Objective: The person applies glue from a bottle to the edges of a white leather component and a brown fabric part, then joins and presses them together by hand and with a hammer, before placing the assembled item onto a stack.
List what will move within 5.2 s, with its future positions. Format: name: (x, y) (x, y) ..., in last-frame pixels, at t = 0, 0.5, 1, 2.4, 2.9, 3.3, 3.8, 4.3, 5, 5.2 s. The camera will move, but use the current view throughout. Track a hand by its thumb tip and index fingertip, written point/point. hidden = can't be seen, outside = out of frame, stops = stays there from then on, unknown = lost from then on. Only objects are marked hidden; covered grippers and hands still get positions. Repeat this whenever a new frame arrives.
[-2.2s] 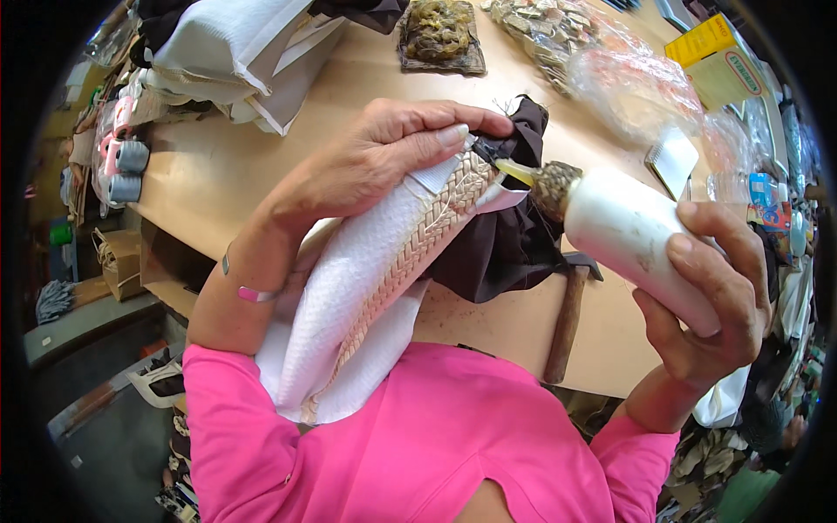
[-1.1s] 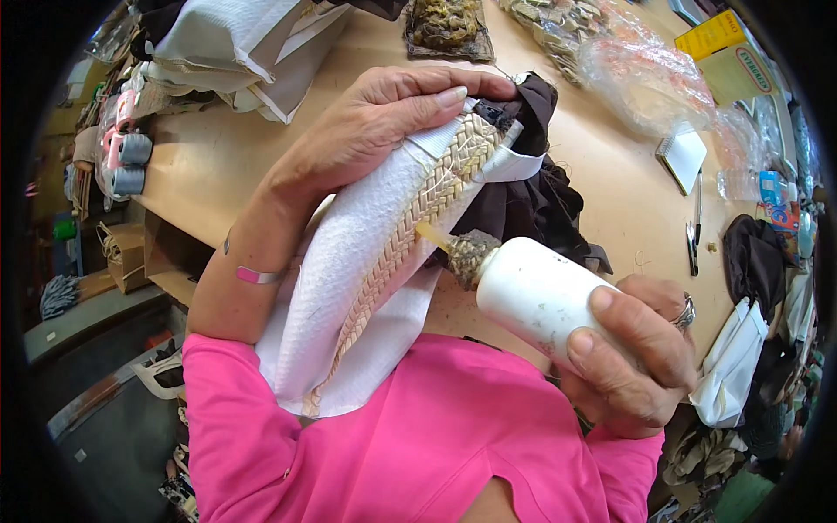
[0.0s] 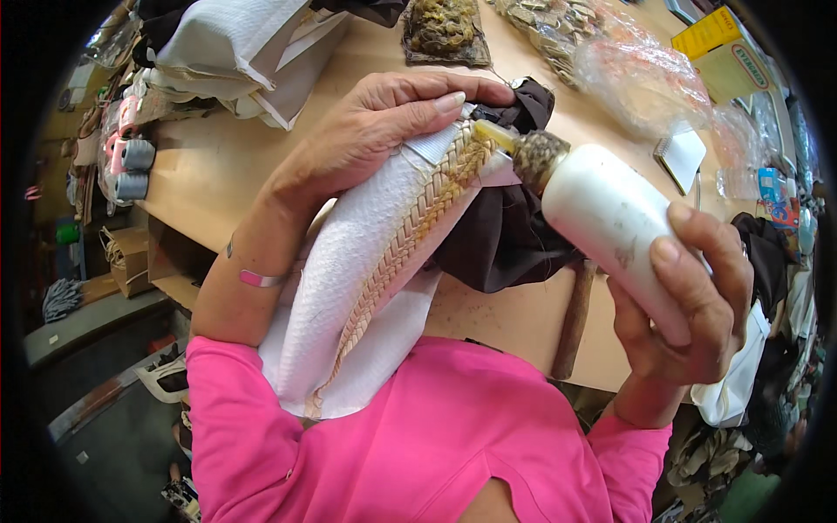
white glue bottle with yellow nozzle: (609, 225) (573, 251) (532, 281) (523, 291) (515, 277) (518, 290) (643, 242) (644, 271) (650, 278) (650, 278)
white leather bag with braided trim and brown lining: (373, 259) (372, 259) (372, 262) (376, 262) (376, 262) (376, 258) (374, 257) (384, 239) (538, 197) (573, 152)
left hand: (466, 105)/(501, 96) (469, 103)/(504, 96) (469, 99)/(501, 91) (467, 101)/(500, 94) (468, 99)/(500, 93) (468, 99)/(499, 92) (452, 97)/(482, 77) (446, 36)/(459, 15) (418, 218)/(383, 166) (447, 232)/(420, 157)
right hand: (598, 288)/(646, 272) (583, 299)/(627, 282) (557, 320)/(576, 323) (544, 326)/(541, 346) (548, 317)/(554, 331) (552, 320)/(572, 319) (653, 287)/(674, 246) (624, 292)/(646, 269) (598, 273)/(590, 270) (647, 275)/(662, 257)

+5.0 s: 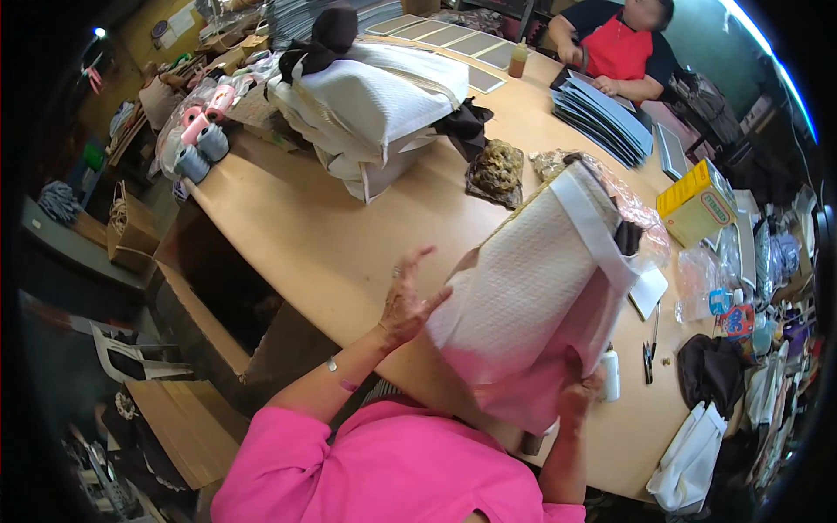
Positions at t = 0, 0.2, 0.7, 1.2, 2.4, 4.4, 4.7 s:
white leather bag with braided trim and brown lining: (539, 298) (570, 269) (584, 132) (546, 81) (375, 80) (379, 63) (379, 63)
white leather bag with braided trim and brown lining: (689, 451) (689, 451) (689, 451) (689, 451) (689, 451) (729, 463) (750, 461)
white leather bag with braided trim and brown lining: hidden hidden hidden hidden hidden (697, 480) (715, 458)
left hand: (458, 296)/(447, 255) (477, 310)/(468, 258) (408, 225)/(401, 148) (351, 128)/(365, 91) outside (323, 65)/(333, 42) (519, 221)/(545, 181)
right hand: (572, 351)/(567, 350) (605, 342)/(615, 332) (670, 171)/(687, 161) (592, 65)/(623, 74) (356, 35)/(385, 19) (730, 494)/(740, 485) unknown

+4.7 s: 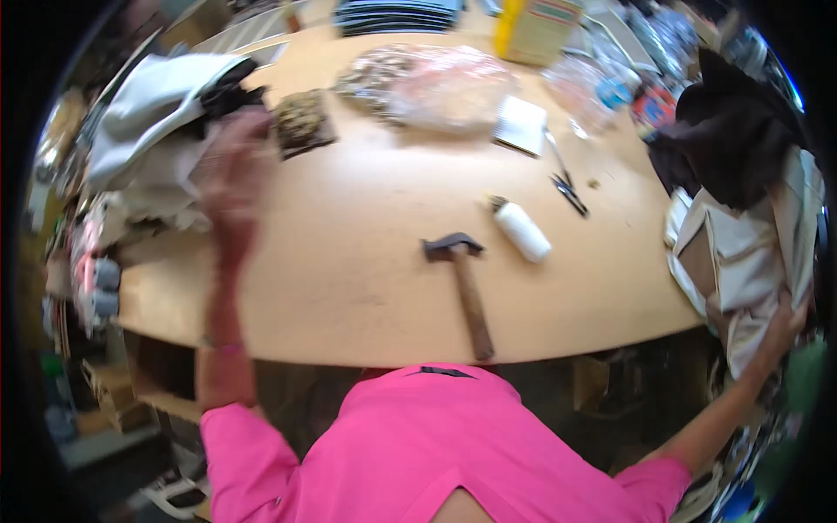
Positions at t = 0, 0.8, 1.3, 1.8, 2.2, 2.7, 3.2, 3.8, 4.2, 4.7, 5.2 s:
white leather bag with braided trim and brown lining: (758, 242) (266, 283) (281, 283) (278, 322) (288, 320) (261, 291) (248, 279) (268, 297) (278, 305) (289, 334) (297, 347)
white leather bag with braided trim and brown lining: (713, 255) (243, 279) (213, 295) stops
left hand: (262, 166)/(247, 119) (264, 243)/(278, 235) (251, 243)/(240, 229) (239, 250)/(245, 239) (280, 231)/(295, 199) (282, 266)/(287, 247) (287, 271)/(271, 249) (331, 293)/(308, 261) (306, 289)/(302, 285) (325, 327)/(338, 303) (338, 351)/(361, 324)
right hand: (790, 285)/(806, 274) (308, 297)/(320, 263) (367, 225)/(378, 184) (354, 271)/(324, 246) (399, 190)/(380, 163) (400, 148)/(388, 132) (306, 284)/(288, 296) (333, 251)/(318, 240) (322, 258)/(323, 251) (352, 300)/(342, 303) (522, 248)/(541, 218)

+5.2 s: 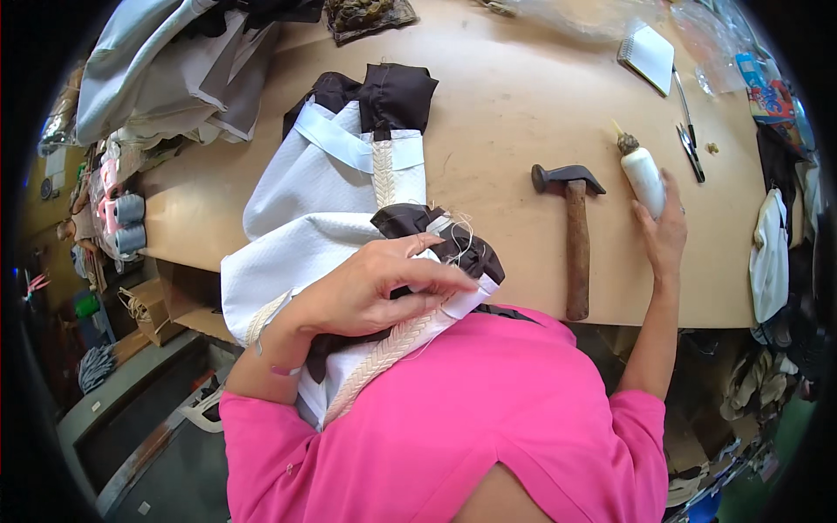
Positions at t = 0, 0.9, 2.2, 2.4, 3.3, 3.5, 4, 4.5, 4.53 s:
white glue bottle with yellow nozzle: (643, 179) (577, 267) (555, 268) (568, 272) (544, 273) (508, 334) (520, 300) (531, 262) (530, 264)
white leather bag with braided trim and brown lining: (386, 343) (376, 334) (377, 321) (376, 320) (369, 303) stops
left hand: (426, 314)/(463, 282) (429, 286)/(460, 226) (420, 265)/(447, 207) (421, 269)/(444, 211) (404, 232)/(430, 178) (404, 229)/(430, 176) (404, 224)/(430, 175) stops
right hand: (638, 201)/(665, 175) (597, 309)/(625, 244) (588, 285)/(605, 289) (590, 285)/(609, 287) (563, 310)/(577, 318) (546, 346)/(548, 360) (542, 336)/(546, 348) (550, 310)/(559, 309) (548, 311)/(557, 310)

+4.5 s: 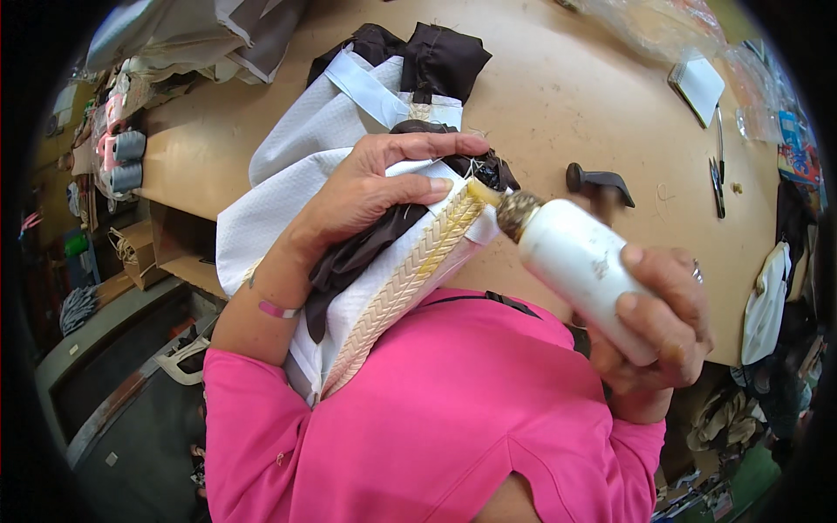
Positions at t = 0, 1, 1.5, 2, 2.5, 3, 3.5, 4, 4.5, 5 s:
white glue bottle with yellow nozzle: (582, 269) (537, 323) (545, 310) (666, 209) (754, 289) (754, 289) (754, 289) (754, 289) (754, 289) (658, 188)
white leather bag with braided trim and brown lining: (386, 275) (388, 272) (389, 272) (368, 272) (238, 430) hidden (390, 46) (123, 198) (304, 185) (416, 181)
left hand: (443, 191)/(480, 151) (441, 191)/(481, 147) (439, 193)/(478, 145) (288, 245)/(307, 113) unknown
right hand: (588, 322)/(604, 325) (553, 362)/(563, 375) (574, 339)/(589, 343) (669, 232)/(689, 221) (432, 304)/(287, 51) unknown

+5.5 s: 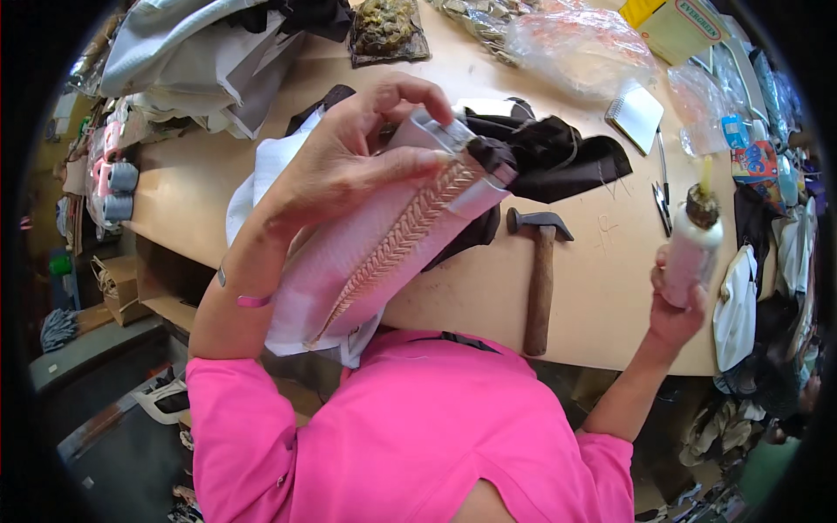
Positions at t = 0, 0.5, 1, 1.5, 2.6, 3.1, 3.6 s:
white glue bottle with yellow nozzle: (692, 251) (672, 234) (653, 237) (650, 221) (607, 265) (545, 300) (622, 239)
left hand: (431, 168)/(442, 114) (463, 149)/(487, 135) (464, 148)/(490, 133) (466, 147)/(490, 131) (471, 132)/(493, 120) stops
right hand: (696, 288)/(698, 235) (674, 292)/(713, 214) (653, 274)/(677, 233) (658, 268)/(681, 217) (584, 309)/(615, 299) (547, 330)/(548, 340) (587, 290)/(621, 282)

